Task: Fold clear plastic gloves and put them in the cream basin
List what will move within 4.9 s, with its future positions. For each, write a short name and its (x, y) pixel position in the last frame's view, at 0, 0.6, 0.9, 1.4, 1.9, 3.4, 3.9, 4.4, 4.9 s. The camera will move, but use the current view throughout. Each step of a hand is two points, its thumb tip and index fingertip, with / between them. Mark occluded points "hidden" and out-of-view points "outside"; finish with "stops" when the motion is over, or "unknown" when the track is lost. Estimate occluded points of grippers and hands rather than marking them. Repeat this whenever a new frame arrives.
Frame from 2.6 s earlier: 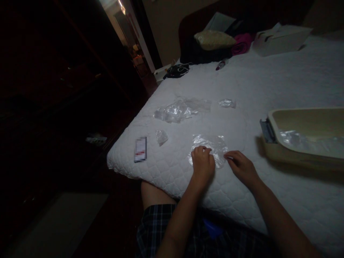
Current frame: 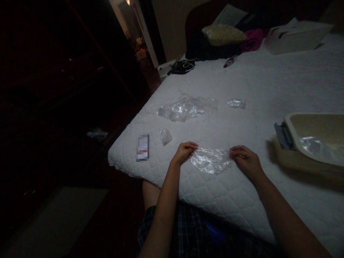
clear plastic glove: (211, 160) (211, 160) (211, 159) (211, 159) (213, 159) (214, 166) (207, 165) (213, 167) (209, 167)
left hand: (194, 151)/(197, 150) (192, 158)/(197, 155) (195, 162)/(200, 161) (192, 151)/(192, 156) (201, 158)/(199, 156) (196, 160)/(198, 159) (194, 161)/(199, 161) (192, 168)/(197, 161) (198, 178)/(201, 168)
right hand: (233, 155)/(230, 156) (232, 163)/(227, 158) (227, 162)/(225, 161) (229, 155)/(230, 164) (229, 158)/(229, 160) (229, 164)/(226, 159) (217, 163)/(217, 152) (199, 183)/(200, 166) (224, 167)/(219, 158)

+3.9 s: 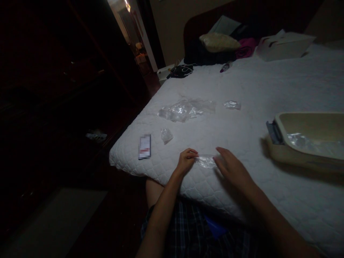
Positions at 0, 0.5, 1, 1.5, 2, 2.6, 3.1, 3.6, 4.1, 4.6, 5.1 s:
clear plastic glove: (207, 161) (213, 163) (209, 163) (214, 162) (213, 162) (213, 166) (213, 156) (214, 153) stops
left hand: (194, 158)/(199, 158) (193, 165)/(198, 157) (198, 174)/(201, 164) (199, 174)/(201, 164) (197, 176)/(202, 172) (207, 167)/(210, 163) (208, 161)/(209, 163) (208, 156)/(208, 160) (208, 155)/(207, 159) stops
right hand: (217, 159)/(216, 149) (199, 179)/(200, 162) (223, 163)/(217, 155) (219, 168)/(215, 163) (220, 165)/(215, 164) (221, 167)/(214, 162) (219, 164)/(216, 163) (219, 156)/(221, 153) (218, 154)/(220, 152) (216, 164)/(212, 162) (218, 162)/(213, 161)

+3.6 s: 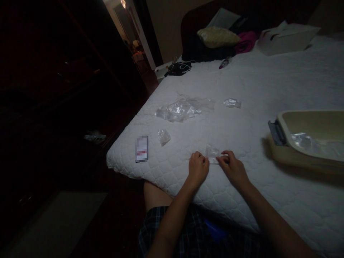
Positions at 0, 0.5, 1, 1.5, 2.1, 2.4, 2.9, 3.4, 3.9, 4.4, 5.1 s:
clear plastic glove: (213, 155) (212, 155) (213, 153) (212, 153) (220, 163) (215, 156) (223, 159) (224, 157) (262, 153) outside outside
left hand: (207, 158)/(207, 162) (207, 157)/(206, 161) (207, 156)/(205, 160) (207, 155)/(206, 161) (214, 162)/(214, 162) (209, 153)/(208, 155) (217, 156)/(215, 156) (217, 157)/(213, 157) (216, 157)/(213, 158) (216, 155)/(213, 157) (216, 154)/(212, 157)
right hand: (218, 158)/(220, 154) (217, 156)/(219, 153) (215, 166)/(211, 164) (217, 164)/(212, 163) (223, 159)/(222, 160) (231, 152)/(226, 152) (224, 154)/(223, 154) (225, 153)/(225, 152) (244, 149)/(243, 150) outside outside

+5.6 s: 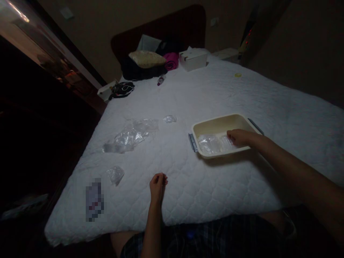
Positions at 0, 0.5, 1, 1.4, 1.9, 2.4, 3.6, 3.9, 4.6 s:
clear plastic glove: (116, 175) (116, 175) (116, 175) (116, 175) (116, 175) (118, 175) (161, 171) (168, 171) (164, 172)
left hand: (163, 173)/(164, 176) (162, 173)/(164, 175) (162, 173)/(164, 175) (162, 173)/(164, 176) (149, 180)/(153, 179) (123, 180)/(125, 176) (152, 166)/(158, 171) (162, 172)/(163, 169) (151, 170)/(160, 169)
right hand: (234, 143)/(230, 140) (234, 144)/(229, 142) (227, 133)/(222, 131) (166, 163)/(161, 156) (169, 166)/(166, 158) (169, 166)/(167, 159) (165, 173)/(166, 168) (170, 165)/(171, 162) (176, 158)/(175, 158)

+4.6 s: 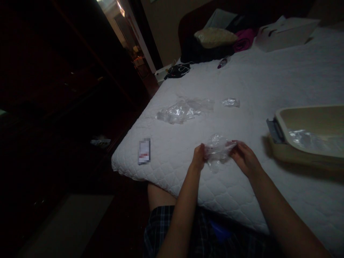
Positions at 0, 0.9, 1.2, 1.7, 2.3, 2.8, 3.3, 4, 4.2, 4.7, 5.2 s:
clear plastic glove: (218, 153) (220, 158) (220, 160) (222, 163) (216, 146) (209, 148) (226, 150) (230, 166) (230, 166) (227, 168) (227, 165)
left hand: (205, 143)/(210, 149) (191, 139)/(201, 147) (190, 140)/(207, 148) (218, 151)/(217, 151) (196, 140)/(201, 137) (202, 142)/(202, 135) (195, 142)/(208, 143) (196, 140)/(210, 149) (196, 141)/(207, 154) (197, 143)/(211, 149) (214, 149)/(215, 152)
right hand: (237, 143)/(234, 142) (248, 140)/(237, 146) (223, 153)/(222, 147) (233, 144)/(233, 146) (243, 140)/(235, 142) (223, 150)/(223, 147) (242, 146)/(241, 142) (233, 156)/(229, 151) (235, 151)/(231, 155) (229, 149)/(223, 151) (238, 143)/(237, 144)

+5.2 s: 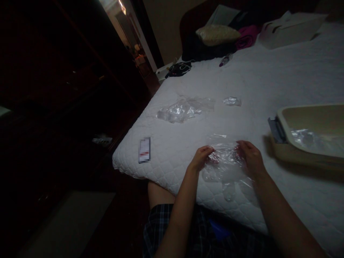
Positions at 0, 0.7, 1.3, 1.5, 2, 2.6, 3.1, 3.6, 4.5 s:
clear plastic glove: (227, 165) (225, 152) (217, 159) (218, 160) (219, 161) (217, 162) (219, 163) (216, 162) (221, 162)
left hand: (214, 149)/(214, 151) (202, 142)/(205, 147) (202, 142)/(201, 149) (202, 145)/(200, 152) (201, 147)/(197, 152) (201, 149)/(201, 140) (204, 152)/(204, 143) (195, 152)/(198, 146) (189, 162)/(195, 161)
right hand: (238, 143)/(237, 143) (252, 126)/(253, 128) (228, 134)/(229, 133) (226, 137)/(228, 134) (224, 137)/(227, 136) (221, 147)/(220, 135) (229, 144)/(226, 137) (227, 142)/(228, 143) (194, 175)/(192, 177)

